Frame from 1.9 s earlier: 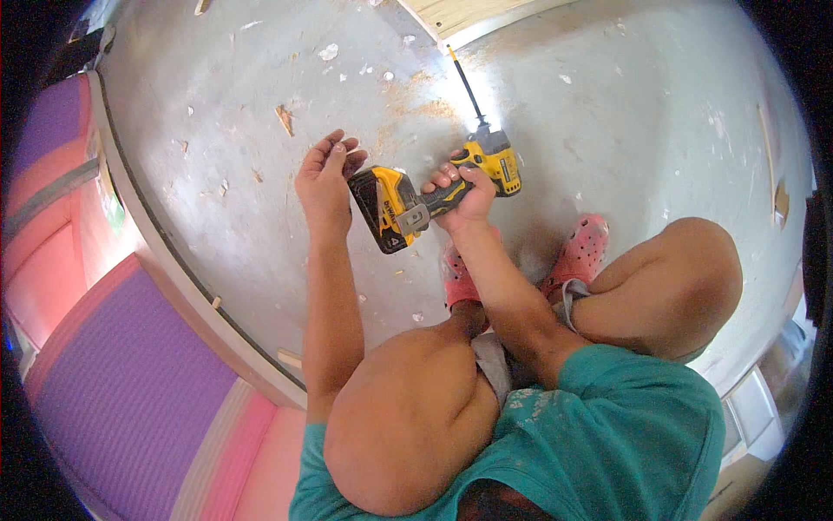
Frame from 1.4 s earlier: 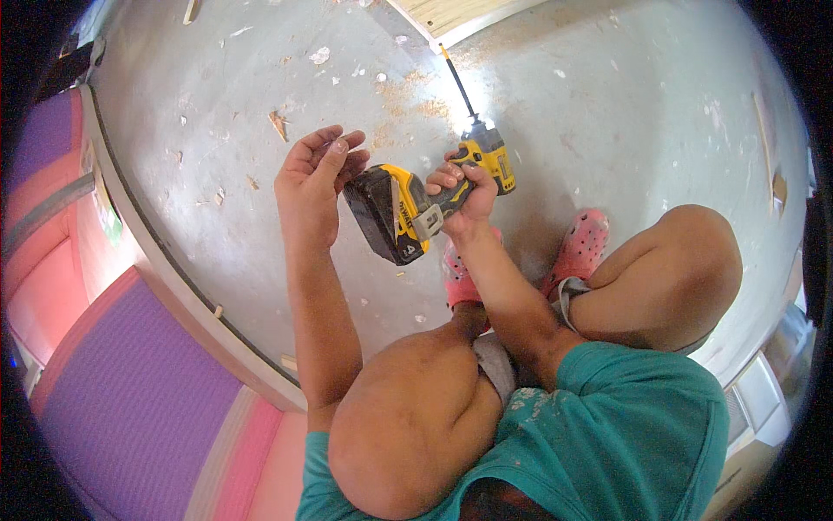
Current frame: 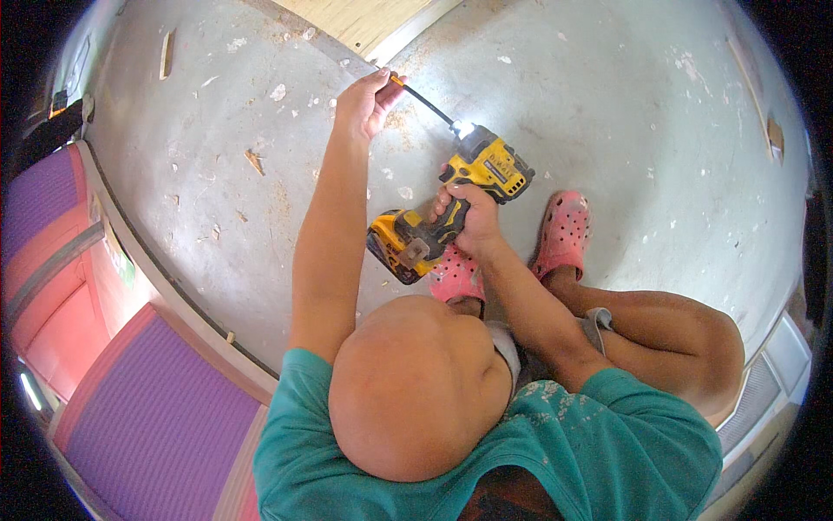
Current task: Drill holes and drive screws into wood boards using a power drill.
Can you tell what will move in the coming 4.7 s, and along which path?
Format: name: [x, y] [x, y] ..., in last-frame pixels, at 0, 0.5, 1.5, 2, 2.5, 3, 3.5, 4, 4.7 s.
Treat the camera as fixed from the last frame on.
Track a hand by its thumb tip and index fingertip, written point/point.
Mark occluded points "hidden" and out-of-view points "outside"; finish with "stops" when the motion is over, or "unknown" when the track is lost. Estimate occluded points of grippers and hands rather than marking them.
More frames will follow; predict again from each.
yellow and black cordless drill: [469, 191] [468, 190] [465, 189] [465, 189] [460, 197] [508, 193] [509, 193] [466, 184] [462, 182]
small black screw: [385, 73] [384, 63] [385, 61] [392, 61] [395, 63] [376, 68] [359, 74] [375, 76] [389, 70]
left hand: [384, 71]/[389, 73] [383, 68]/[390, 70] [401, 196]/[388, 201] [400, 200]/[385, 205] [397, 206]/[383, 215] [369, 76]/[354, 78] [353, 76]/[348, 78] [441, 175]/[435, 178] [435, 238]/[427, 214]
right hand: [455, 186]/[443, 170] [452, 185]/[440, 168] [455, 183]/[447, 164] [455, 184]/[446, 163] [455, 192]/[443, 173] [504, 189]/[485, 163] [502, 186]/[490, 165] [465, 163]/[456, 170] [466, 158]/[452, 169]

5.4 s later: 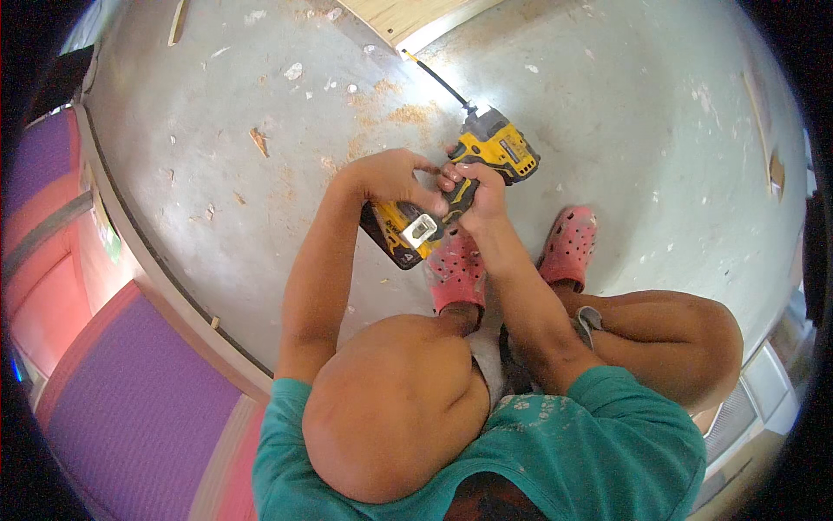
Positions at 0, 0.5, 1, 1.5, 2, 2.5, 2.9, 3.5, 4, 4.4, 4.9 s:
yellow and black cordless drill: [471, 175] [475, 181] [493, 175] [556, 94] [554, 69] [517, 27] [501, 2] outside outside outside outside
small black screw: [401, 51] [406, 60] [407, 65] [414, 48] [388, 53] [376, 49] [377, 47] [369, 46] stops
left hand: [434, 214]/[428, 188] [397, 56]/[402, 59] [409, 65]/[419, 66] [426, 57]/[431, 45] [438, 68]/[436, 41] [425, 53]/[424, 33] [445, 76]/[443, 48] [380, 70]/[374, 53] stops
right hand: [462, 166]/[449, 148] [467, 177]/[454, 158] [484, 164]/[475, 164] [534, 113]/[530, 87] [541, 89]/[534, 67] [503, 40]/[503, 30] [491, 17]/[503, 15] [479, 10]/[489, 5] [462, 4]/outside [457, 8]/[466, 2] [458, 11]/[466, 4]

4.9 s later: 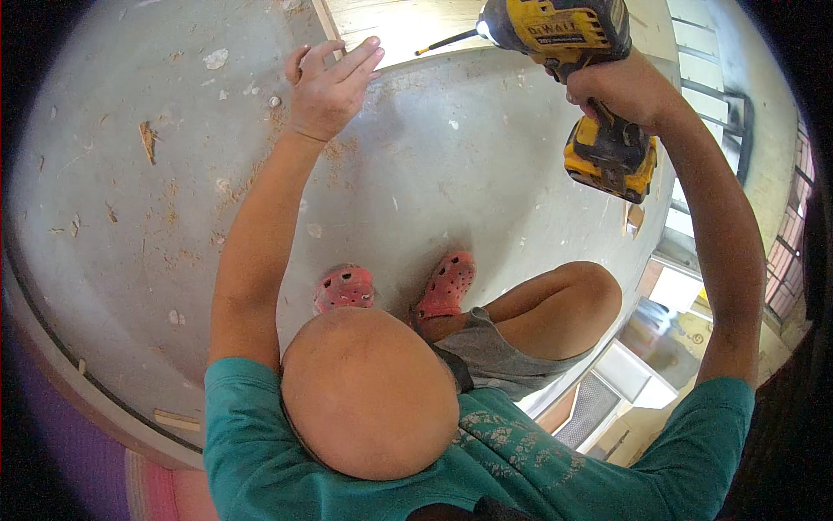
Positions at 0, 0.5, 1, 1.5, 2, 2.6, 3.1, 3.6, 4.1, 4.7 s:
yellow and black cordless drill: [586, 78] [581, 70] [534, 198] [442, 207] [388, 203] [399, 209] [404, 219] [409, 219] [412, 211] [410, 265]
small black screw: [416, 53] [414, 52] [449, 55] stops
small black screw: hidden hidden outside [295, 205] [270, 214] [282, 207] [276, 202] [281, 203] [312, 119] [331, 104]
right hand: [574, 95]/[569, 83] [564, 85]/[557, 62] [512, 200]/[517, 178] [439, 189]/[426, 193] [402, 184]/[386, 193] [407, 184]/[389, 189] [407, 203]/[394, 184] [405, 209]/[395, 191] [413, 207]/[396, 184] [406, 264]/[390, 242]

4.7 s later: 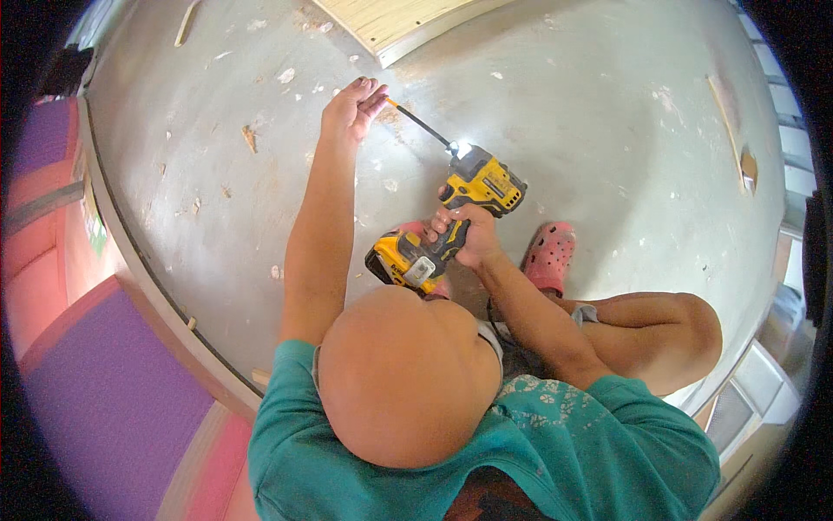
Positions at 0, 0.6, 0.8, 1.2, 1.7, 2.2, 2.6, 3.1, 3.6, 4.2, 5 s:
yellow and black cordless drill: [463, 212] [462, 208] [457, 199] [460, 200] [460, 204] [460, 205] [461, 207] [457, 208] [461, 202] [472, 191] [465, 199]
small black screw: [379, 91] [392, 78] [392, 66] [396, 62] [410, 68] [416, 71] [416, 69] [414, 71] [411, 70] [409, 69] [401, 72]
left hand: [369, 82]/[369, 80] [394, 84]/[397, 83] [399, 73]/[400, 70] [400, 66]/[400, 64] [406, 218]/[393, 207] [404, 220]/[390, 212] [403, 220]/[390, 211] [399, 218]/[386, 214] [392, 156]/[384, 161] [396, 65]/[401, 61] [406, 86]/[410, 79]
right hand: [457, 210]/[444, 193] [453, 205]/[443, 192] [448, 197]/[439, 185] [452, 197]/[440, 183] [454, 198]/[446, 179] [456, 197]/[448, 179] [459, 199]/[449, 179] [455, 201]/[447, 181] [459, 196]/[446, 175] [475, 171]/[459, 179] [455, 194]/[448, 175]

